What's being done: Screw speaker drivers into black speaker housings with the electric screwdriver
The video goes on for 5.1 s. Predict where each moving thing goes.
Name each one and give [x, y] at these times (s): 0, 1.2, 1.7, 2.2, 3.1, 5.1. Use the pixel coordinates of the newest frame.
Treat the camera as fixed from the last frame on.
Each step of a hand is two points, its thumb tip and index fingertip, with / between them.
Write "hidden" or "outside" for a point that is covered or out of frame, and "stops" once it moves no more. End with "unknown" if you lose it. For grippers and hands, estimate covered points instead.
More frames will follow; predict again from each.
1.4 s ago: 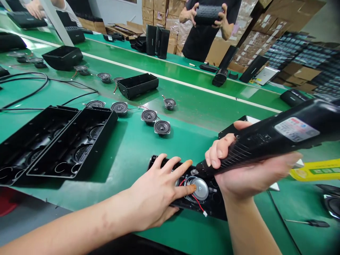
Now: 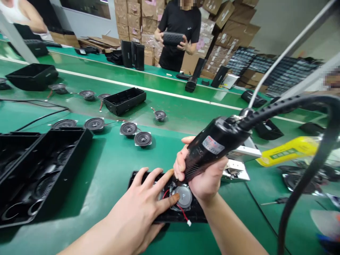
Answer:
black electric screwdriver: [210, 147] outside outside [308, 162] [235, 153] outside
left hand: [167, 223]/[182, 198] [168, 220]/[177, 197] [164, 222]/[175, 200] [162, 224]/[179, 201] [166, 223]/[179, 200] [150, 212]/[168, 200]
right hand: [228, 160]/[183, 143] outside outside/[325, 140] unknown

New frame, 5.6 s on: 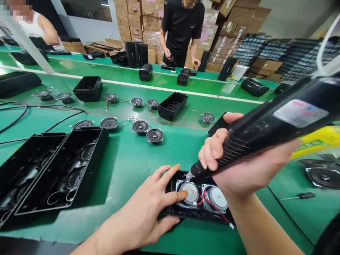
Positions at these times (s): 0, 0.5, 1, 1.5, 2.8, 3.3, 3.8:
black electric screwdriver: [266, 129] [221, 134] [215, 134] [208, 142] outside outside [319, 219]
right hand: [320, 120]/[227, 118] [253, 138]/[194, 129] [239, 138]/[188, 130] [225, 148]/[183, 140] unknown

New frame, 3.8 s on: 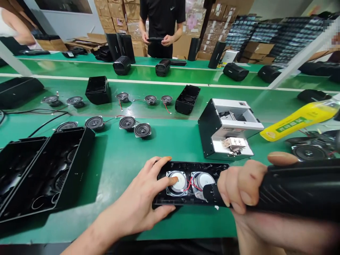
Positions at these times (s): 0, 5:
black electric screwdriver: [282, 191] outside
speaker driver with red lead: [166, 100] [125, 137]
left hand: [168, 204]/[178, 184] [125, 142]/[124, 132]

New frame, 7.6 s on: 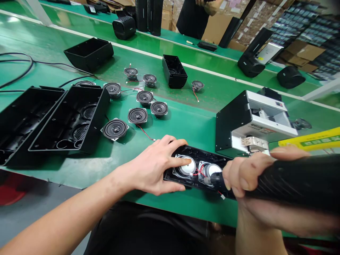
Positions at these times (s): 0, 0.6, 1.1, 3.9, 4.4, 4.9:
black electric screwdriver: [284, 183] [295, 194] hidden hidden hidden outside
left hand: [185, 192]/[193, 164] [185, 190]/[192, 164] [183, 187]/[186, 158] [182, 183]/[186, 164] [181, 183]/[186, 163] [178, 190]/[183, 155]
right hand: outside/[270, 154] [306, 190]/[256, 170] unknown

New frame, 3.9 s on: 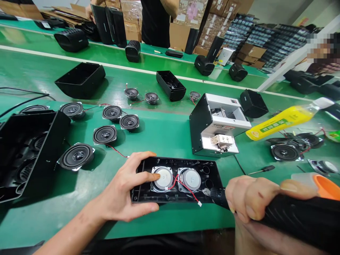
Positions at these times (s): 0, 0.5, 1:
left hand: [158, 201]/[161, 178] [157, 201]/[160, 178] [154, 212]/[157, 169]

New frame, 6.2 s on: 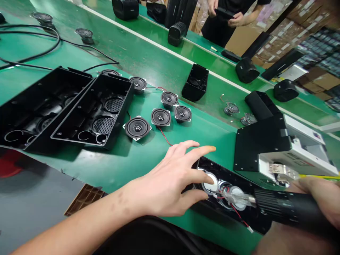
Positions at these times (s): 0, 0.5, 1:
left hand: [207, 195]/[214, 185] [211, 197]/[210, 197] [201, 216]/[212, 171]

